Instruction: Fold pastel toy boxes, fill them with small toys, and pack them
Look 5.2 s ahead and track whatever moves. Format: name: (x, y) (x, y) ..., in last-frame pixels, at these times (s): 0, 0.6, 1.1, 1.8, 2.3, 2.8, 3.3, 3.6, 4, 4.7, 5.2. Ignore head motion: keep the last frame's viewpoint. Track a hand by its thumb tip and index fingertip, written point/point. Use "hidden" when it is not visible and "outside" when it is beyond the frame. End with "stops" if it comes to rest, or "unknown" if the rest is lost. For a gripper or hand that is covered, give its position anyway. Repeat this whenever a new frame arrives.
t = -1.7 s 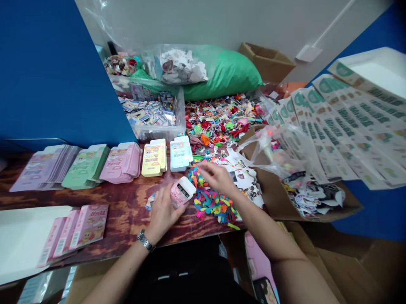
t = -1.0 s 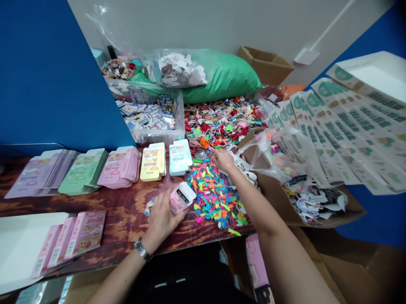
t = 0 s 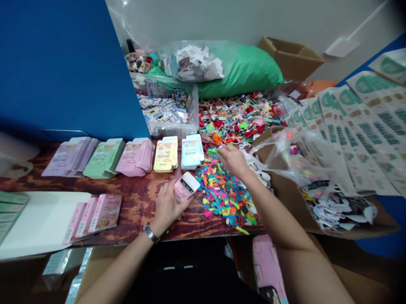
pink toy box: (186, 187) (186, 191) (186, 192) (187, 196) (185, 195) (187, 196) (184, 198) (183, 197) (157, 203) (119, 211) (114, 221)
pink toy box: hidden hidden hidden hidden hidden hidden hidden hidden hidden (134, 157) (125, 178)
left hand: (190, 197)/(179, 179) (193, 200)/(183, 181) (193, 201)/(180, 177) (192, 209)/(178, 182) (187, 206)/(177, 183) (190, 208)/(184, 189) (188, 205)/(174, 180) (185, 204)/(172, 181) (157, 212)/(140, 188) (123, 215)/(108, 197) (148, 185)/(103, 166)
right hand: (216, 156)/(214, 153) (194, 189)/(183, 182) (197, 193)/(191, 182) (195, 195)/(188, 183) (192, 196)/(186, 196) (195, 196)/(187, 183) (189, 195)/(183, 191) (189, 204)/(180, 190) (174, 206)/(166, 189) (133, 165)/(131, 144) (132, 166)/(124, 156)

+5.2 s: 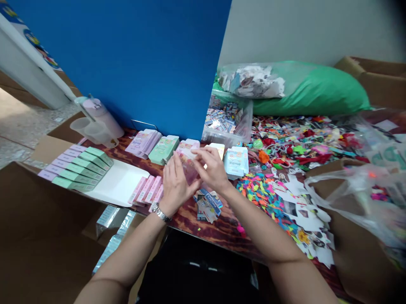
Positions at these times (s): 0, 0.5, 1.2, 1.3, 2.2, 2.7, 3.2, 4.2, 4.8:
pink toy box: (187, 167) (215, 188) (215, 194) (215, 194) (196, 187) (200, 189) (209, 198) (226, 198) (226, 199)
blue printed card packet: hidden hidden hidden hidden (209, 199) (226, 194) (230, 189) (236, 196) hidden
left hand: (200, 179)/(177, 153) (217, 197)/(210, 177) (217, 203)/(209, 177) (218, 203)/(208, 177) (209, 201)/(197, 173) (206, 201)/(195, 180) (218, 206)/(207, 188) (229, 209)/(221, 188) (229, 211)/(222, 190)
right hand: (195, 159)/(191, 150) (221, 198)/(217, 189) (223, 197)/(216, 191) (222, 200)/(215, 190) (210, 212)/(206, 192) (238, 191)/(235, 189) (247, 197)/(244, 190) (245, 207)/(241, 200) (277, 189)/(280, 185)

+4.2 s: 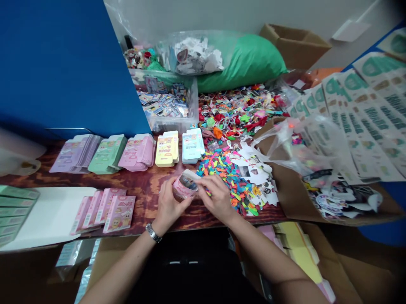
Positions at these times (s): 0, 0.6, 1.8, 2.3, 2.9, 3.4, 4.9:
pink toy box: (185, 186) (185, 187) (193, 188) (195, 187) (194, 188) (196, 185) (195, 181)
left hand: (190, 195)/(178, 178) (190, 196)/(179, 179) (195, 198)/(185, 179) (198, 197)/(188, 178) (197, 194)/(191, 175) (197, 195)/(188, 175) (199, 192)/(189, 174)
right hand: (199, 189)/(194, 184) (232, 159)/(233, 155) (224, 166)/(228, 169) (223, 166)/(226, 168) (201, 183)/(199, 184) (219, 146)/(217, 144) (217, 139)/(218, 138)

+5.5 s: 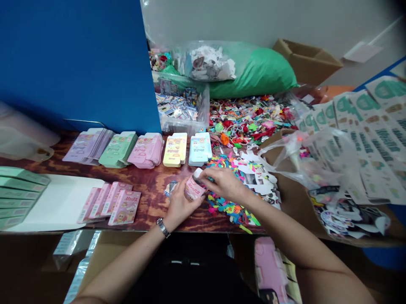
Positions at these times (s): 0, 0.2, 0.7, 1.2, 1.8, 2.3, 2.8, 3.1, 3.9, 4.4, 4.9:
pink toy box: (195, 186) (195, 185) (196, 188) (193, 188) (175, 197) (139, 201) (136, 206) (135, 209) stops
pink toy box: hidden hidden hidden hidden hidden (143, 148) (146, 164) (170, 175) (180, 185) (179, 188) (163, 187)
left hand: (202, 195)/(192, 177) (202, 195)/(191, 175) (198, 199)/(196, 179) (198, 197)/(186, 173) (174, 205)/(167, 179) (149, 202)/(140, 185) (162, 174)/(129, 153) (177, 183)/(161, 166) (186, 192)/(171, 168) (182, 194)/(172, 167) (181, 196)/(157, 166)
right hand: (203, 180)/(199, 180) (202, 183)/(198, 181) (205, 187)/(200, 175) (201, 188)/(194, 184) (187, 187)/(182, 169) (146, 156)/(144, 137) (151, 156)/(146, 148) (179, 180)/(177, 171) (188, 187)/(179, 183) (182, 193)/(174, 177) (180, 187)/(176, 176)

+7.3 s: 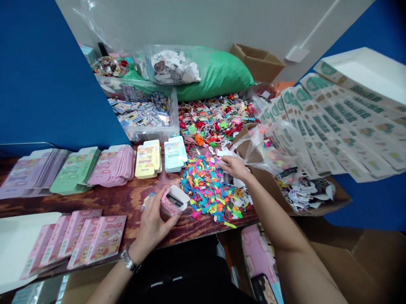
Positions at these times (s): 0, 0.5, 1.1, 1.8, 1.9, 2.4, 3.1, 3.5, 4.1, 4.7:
pink toy box: (174, 202) (178, 197) (180, 194) (183, 192) (182, 194) (180, 194) (182, 194) (180, 194) (177, 193) (179, 196)
blue printed card packet: (174, 200) (179, 196) (181, 192) hidden hidden hidden hidden hidden hidden hidden
white die-cut sticker: (223, 158) (213, 171) (209, 174) (197, 187) (190, 189) (183, 184) hidden hidden hidden hidden
small red keychain toy: hidden hidden hidden hidden hidden hidden hidden (214, 141) (205, 144) (211, 141)
left hand: (176, 210)/(166, 188) (180, 207)/(171, 186) (180, 204)/(172, 184) (181, 202)/(175, 182) (182, 204)/(176, 182) (180, 203)/(173, 182) (182, 204)/(174, 183) (180, 204)/(171, 182) (178, 202)/(168, 182) (181, 207)/(171, 186)
right hand: (219, 163)/(222, 165) (209, 174)/(214, 176) (204, 177)/(213, 179) (193, 188)/(199, 190) (189, 191)/(189, 191) (187, 183)/(181, 178) (202, 146)/(207, 141) (213, 145)/(213, 149) (211, 143)/(212, 149) (216, 142)/(214, 144)

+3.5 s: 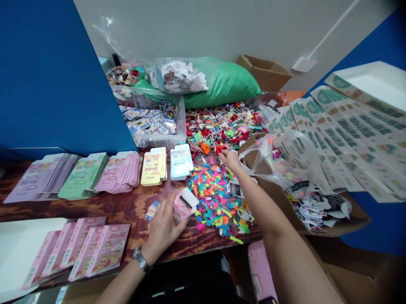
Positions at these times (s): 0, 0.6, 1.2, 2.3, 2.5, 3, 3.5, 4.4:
pink toy box: (185, 204) (182, 203) (184, 207) (175, 205) (174, 208) (174, 215) (174, 214) (126, 235)
small red keychain toy: (220, 149) (212, 154) (218, 150) hidden hidden hidden hidden hidden
left hand: (185, 215)/(176, 192) (183, 214)/(174, 192) (186, 218)/(176, 196) (182, 216)/(168, 192) (183, 216)/(164, 191) (181, 221)/(167, 197) (181, 220)/(164, 195) (136, 244)/(136, 219)
right hand: (219, 154)/(218, 158) (219, 154)/(219, 159) (222, 152)/(221, 153) (180, 206)/(179, 205) (184, 211)/(181, 211) (184, 213)/(173, 209) (182, 208)/(174, 206) (141, 202)/(132, 193)

